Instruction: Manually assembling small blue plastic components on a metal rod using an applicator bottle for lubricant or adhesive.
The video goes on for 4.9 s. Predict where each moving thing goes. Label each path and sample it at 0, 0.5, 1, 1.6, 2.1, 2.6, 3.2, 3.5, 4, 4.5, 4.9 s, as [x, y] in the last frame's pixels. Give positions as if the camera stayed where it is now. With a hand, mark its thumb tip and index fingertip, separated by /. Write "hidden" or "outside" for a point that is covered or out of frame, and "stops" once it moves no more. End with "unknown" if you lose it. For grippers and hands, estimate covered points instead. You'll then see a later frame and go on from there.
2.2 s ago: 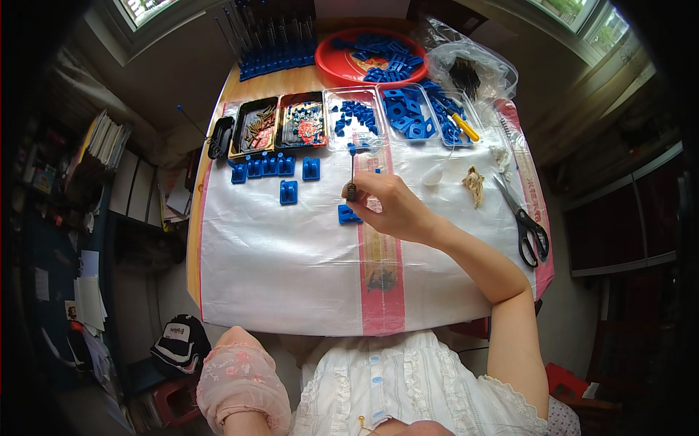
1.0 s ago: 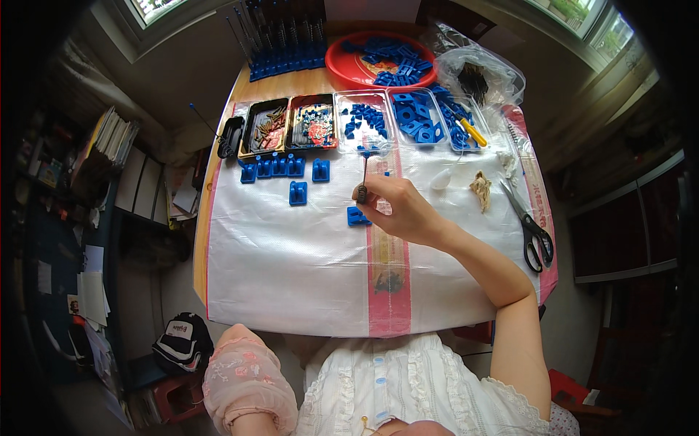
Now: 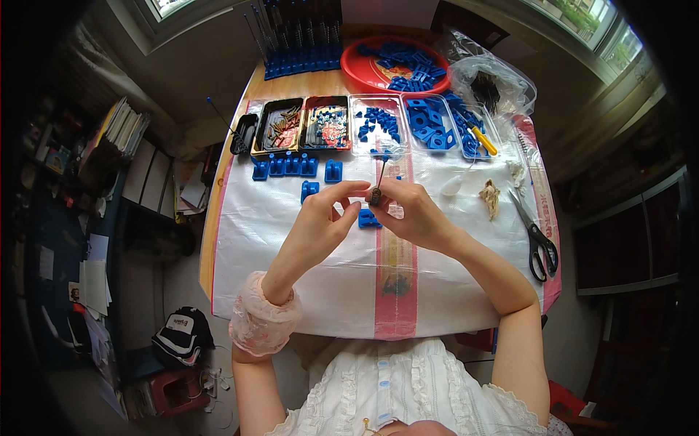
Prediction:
small white applicator bottle: [451, 187] [451, 187] [451, 187] [451, 187] [451, 187] [451, 187] [465, 184] [488, 180] [474, 179] [477, 187] [468, 195]
left hand: [359, 203]/[366, 187] [365, 208]/[369, 182] [383, 205]/[380, 168] [381, 202]/[386, 171] [380, 202]/[388, 172] [377, 203]/[383, 170] [378, 205]/[384, 172] stops
right hand: [375, 211]/[377, 202] [375, 212]/[378, 204] [374, 210]/[376, 200] [379, 206]/[381, 200] [477, 208]/[469, 190] [455, 193]/[461, 173] [459, 191]/[469, 182] [486, 181]/[486, 174] [479, 180]/[472, 174] [489, 183]/[480, 180] [479, 188]/[476, 189]

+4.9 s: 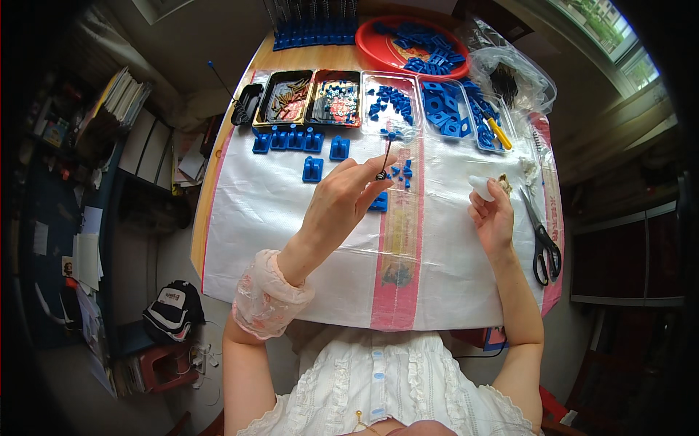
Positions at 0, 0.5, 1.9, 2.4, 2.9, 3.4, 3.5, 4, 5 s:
small white applicator bottle: [481, 187] [467, 197] [457, 197] stops
right hand: [492, 181]/[488, 182] [470, 188]/[467, 191] [458, 188]/[459, 190] stops

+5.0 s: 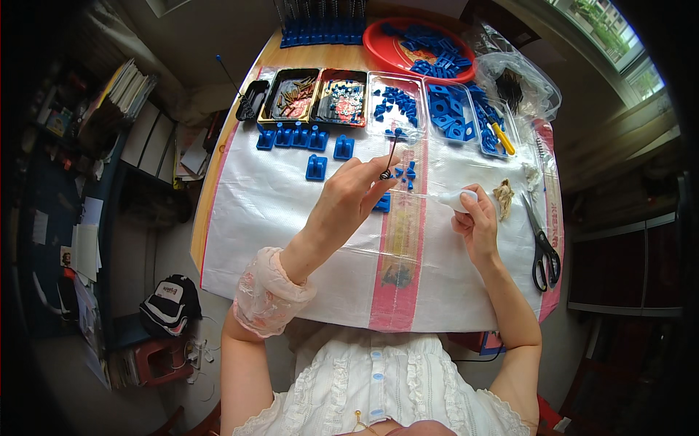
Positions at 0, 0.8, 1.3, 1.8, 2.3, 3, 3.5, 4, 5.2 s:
small white applicator bottle: [460, 201] [498, 194] [506, 186] [447, 255] [440, 246] stops
right hand: [463, 192]/[463, 195] [498, 202]/[500, 190] [500, 193]/[504, 180] [441, 260]/[448, 251] [436, 251]/[443, 245] [433, 248]/[439, 242] [435, 250]/[441, 244] [432, 248]/[439, 242] [437, 249]/[444, 243]

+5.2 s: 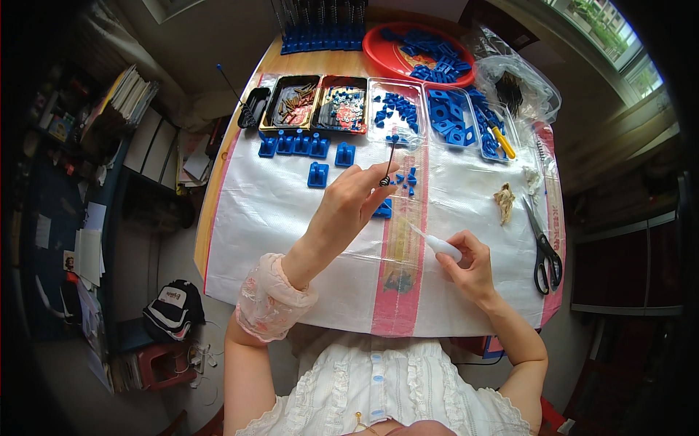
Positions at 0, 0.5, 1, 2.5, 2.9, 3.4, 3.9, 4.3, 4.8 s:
small white applicator bottle: [444, 249] [469, 228] [495, 167] [445, 183] stops
right hand: [439, 254]/[446, 248] [465, 233]/[468, 229] [499, 160]/[489, 161] [449, 170]/[445, 175] stops

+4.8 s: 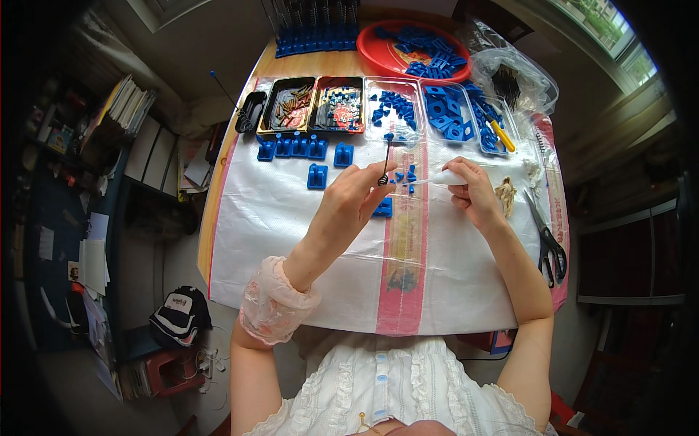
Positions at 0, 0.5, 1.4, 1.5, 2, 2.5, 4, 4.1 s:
small white applicator bottle: [447, 178] [450, 179] [488, 251] [469, 263] [443, 246] [442, 245] [446, 249] [447, 249]
right hand: [451, 164]/[447, 170] [452, 164]/[450, 172] [491, 251]/[491, 239] [470, 265]/[472, 253] [442, 250]/[445, 240] [440, 249]/[444, 238] [445, 252]/[449, 242] [445, 251]/[449, 242]

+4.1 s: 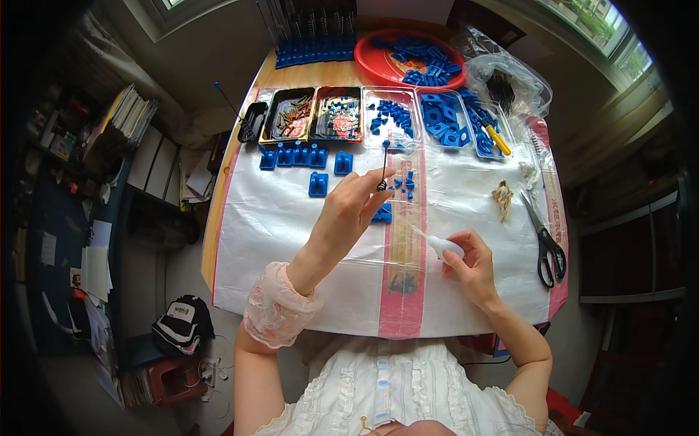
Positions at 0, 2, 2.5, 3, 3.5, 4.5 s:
black metal spring rod with blue tip: [384, 171] [381, 168] [385, 168] [390, 168] [391, 166] [403, 168]
small white applicator bottle: [446, 249] [462, 171] stops
left hand: [390, 193]/[394, 170] [387, 189]/[393, 167] [389, 190]/[394, 167] [387, 190]/[393, 167] [388, 190]/[393, 164] [374, 222]/[371, 193]
right hand: [444, 252]/[448, 242] [454, 179]/[465, 165] [450, 210]/[453, 203] [385, 200]/[384, 195] [386, 198]/[387, 195] [389, 200]/[390, 195]

